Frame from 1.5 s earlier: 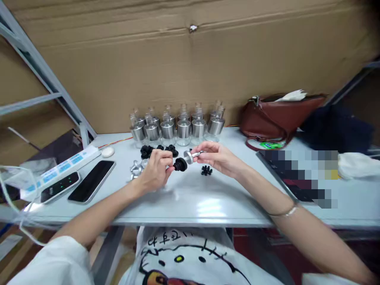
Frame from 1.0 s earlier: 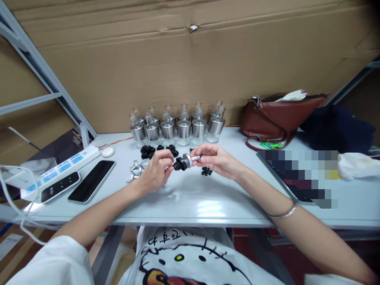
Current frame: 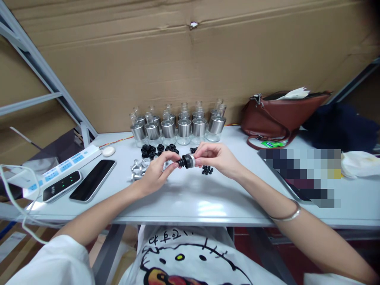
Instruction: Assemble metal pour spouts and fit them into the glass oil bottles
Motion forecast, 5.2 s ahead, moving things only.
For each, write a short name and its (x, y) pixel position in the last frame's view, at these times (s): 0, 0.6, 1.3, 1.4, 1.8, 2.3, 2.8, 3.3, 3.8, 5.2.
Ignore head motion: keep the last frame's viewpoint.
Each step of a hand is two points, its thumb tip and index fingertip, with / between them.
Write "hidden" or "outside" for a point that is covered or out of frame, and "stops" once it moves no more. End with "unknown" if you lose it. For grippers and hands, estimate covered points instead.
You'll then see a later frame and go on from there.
metal pour spout: (192, 161) (192, 163) (189, 170) (190, 173) (187, 160) hidden hidden hidden (182, 173) (188, 176)
black ribbed stopper: (185, 162) (186, 164) (182, 171) (184, 174) (183, 163) (184, 164) (183, 167) (182, 170) (181, 176) (186, 182)
left hand: (176, 164)/(178, 159) (180, 167)/(189, 155) (182, 179)/(184, 167) (182, 179)/(184, 169) (182, 163)/(184, 159) (183, 168)/(182, 161) (181, 175)/(182, 165) (180, 177)/(182, 163) (179, 183)/(177, 173) (187, 180)/(190, 174)
right hand: (195, 163)/(197, 159) (194, 166)/(198, 163) (190, 173)/(192, 169) (190, 175)/(192, 170) (185, 169)/(187, 160) (185, 170)/(185, 160) (186, 174)/(184, 164) (187, 178)/(186, 171) (187, 183)/(187, 177) (209, 143)/(208, 146)

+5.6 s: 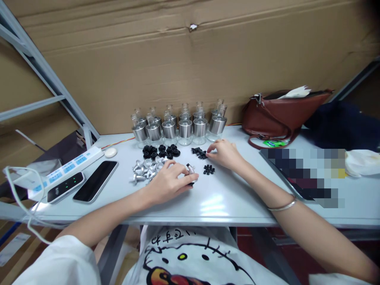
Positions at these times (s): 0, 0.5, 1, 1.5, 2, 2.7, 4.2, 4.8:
metal pour spout: (190, 171) (179, 166) (182, 171) (184, 173) (183, 176) stops
black flip lever: (205, 153) (200, 153) (190, 174) (190, 174) (189, 176) (188, 172) (188, 178) (188, 177)
left hand: (190, 184)/(196, 177) (173, 173)/(184, 170) (193, 186)/(181, 174) (190, 181)/(180, 175) (189, 182)/(181, 175) (188, 179)/(180, 175) (188, 184)/(180, 175) (187, 182)/(183, 174)
right hand: (208, 154)/(208, 155) (201, 154)/(206, 152) (193, 169)/(193, 169) (192, 169)/(195, 168) (191, 172)/(193, 171) (189, 172)/(190, 170) (191, 182)/(187, 175) (190, 182)/(188, 174)

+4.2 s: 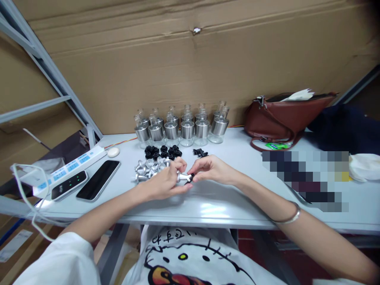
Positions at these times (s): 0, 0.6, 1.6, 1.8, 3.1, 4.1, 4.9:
metal pour spout: (183, 178) (183, 177) (184, 174) (184, 175) (231, 112) (199, 178) (198, 180)
black ribbed stopper: hidden hidden (176, 174) (178, 174) (230, 117) hidden hidden
black flip lever: (190, 178) (190, 177) (194, 172) (192, 175) (236, 107) (208, 163) (204, 165)
glass oil bottle with steel sleeve: (220, 127) (220, 127) (220, 127) (220, 127) (224, 136) (198, 201) (198, 205)
left hand: (190, 184)/(182, 175) (189, 182)/(185, 174) (185, 178)/(184, 172) (187, 181)/(185, 170) (197, 207)/(206, 198) (202, 234)/(213, 189) (204, 229)/(209, 198)
right hand: (193, 183)/(188, 175) (192, 182)/(190, 175) (194, 179)/(192, 170) (193, 176)/(193, 170) (239, 97)/(231, 109) (213, 181)/(197, 171) (214, 179)/(200, 174)

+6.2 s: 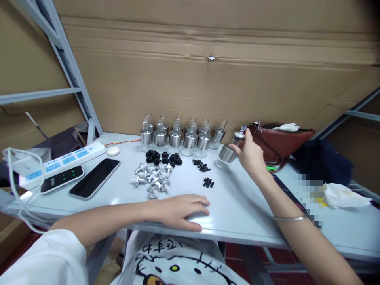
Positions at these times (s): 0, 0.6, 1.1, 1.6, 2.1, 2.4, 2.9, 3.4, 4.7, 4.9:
metal pour spout: (240, 135) (232, 126) stops
black flip lever: (243, 129) (234, 121) stops
glass oil bottle with steel sleeve: (228, 154) (223, 144) stops
metal pour spout: hidden (169, 169) (169, 168) (197, 181) (191, 180) stops
small black spout plug: hidden hidden hidden hidden hidden hidden (207, 177) (199, 174) (196, 174) (196, 174)
left hand: (202, 234)/(210, 217) (204, 235)/(212, 218) (203, 233)/(212, 217) (199, 192)/(209, 199) (195, 178)/(204, 202) (202, 190)/(202, 207) (200, 191)/(202, 207) (200, 189)/(201, 204) (199, 191)/(194, 210) (199, 192)/(193, 211)
right hand: (229, 142)/(245, 129) (198, 150)/(196, 145) (171, 169)/(171, 169) (197, 178)/(190, 179) (197, 163)/(199, 176) (194, 172)/(203, 183) (207, 176)/(207, 177) (200, 172)/(198, 174) (196, 174)/(199, 173) (195, 176)/(199, 175)

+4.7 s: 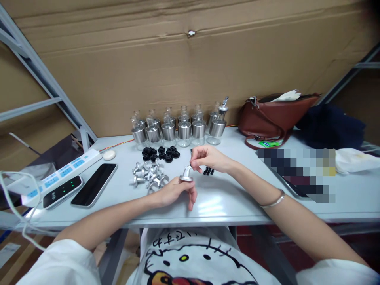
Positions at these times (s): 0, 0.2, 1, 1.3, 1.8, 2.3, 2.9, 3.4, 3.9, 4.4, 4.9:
metal pour spout: (186, 175) (186, 175) (187, 177) (190, 154) (190, 147) (194, 144) (189, 157) (190, 160) (189, 161) (189, 162) (186, 161)
small black spout plug: (191, 165) (191, 165) (193, 167) (198, 147) hidden hidden hidden hidden hidden hidden hidden
black ribbed stopper: hidden hidden (146, 151) (146, 151) (146, 150) (151, 147) (180, 160) (184, 160) (184, 162) (184, 163) (180, 162)
left hand: (196, 182)/(194, 202) (196, 183)/(193, 203) (198, 185)/(195, 205) (170, 150)/(174, 163) (143, 147)/(145, 149) (148, 149)/(150, 145) (174, 167)/(178, 163) (177, 166)/(182, 162) (177, 167)/(182, 165) (178, 170)/(184, 168) (178, 164)/(179, 154)
right hand: (191, 165)/(195, 164) (190, 168)/(194, 166) (195, 169)/(186, 169) (198, 148)/(192, 148) (196, 147)/(196, 145) (197, 146)/(194, 142) (194, 157)/(194, 155) (192, 158)/(191, 156) (191, 160)/(192, 159) (191, 163)/(191, 160) (184, 163)/(183, 165)

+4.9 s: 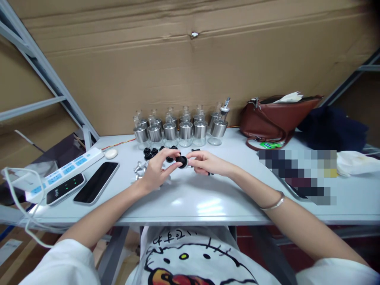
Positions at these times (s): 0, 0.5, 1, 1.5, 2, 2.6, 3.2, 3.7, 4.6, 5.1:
metal pour spout: (187, 161) hidden hidden hidden hidden hidden hidden hidden (181, 165) (180, 155)
left hand: (180, 164)/(181, 154) (183, 166)/(184, 157) (182, 167)/(181, 154) (184, 168)/(182, 157) (182, 170)/(182, 158) (179, 172)/(183, 158) (180, 172)/(182, 157) (179, 174)/(184, 158) (178, 175)/(184, 159) (175, 163)/(175, 154)
right hand: (185, 162)/(184, 165) (184, 165)/(182, 159) (185, 167)/(182, 160) (186, 168)/(182, 161) (185, 171)/(182, 163) (185, 172)/(182, 164) (187, 173)/(180, 165) (185, 174)/(182, 166) (185, 175)/(181, 167) (185, 164)/(181, 156)

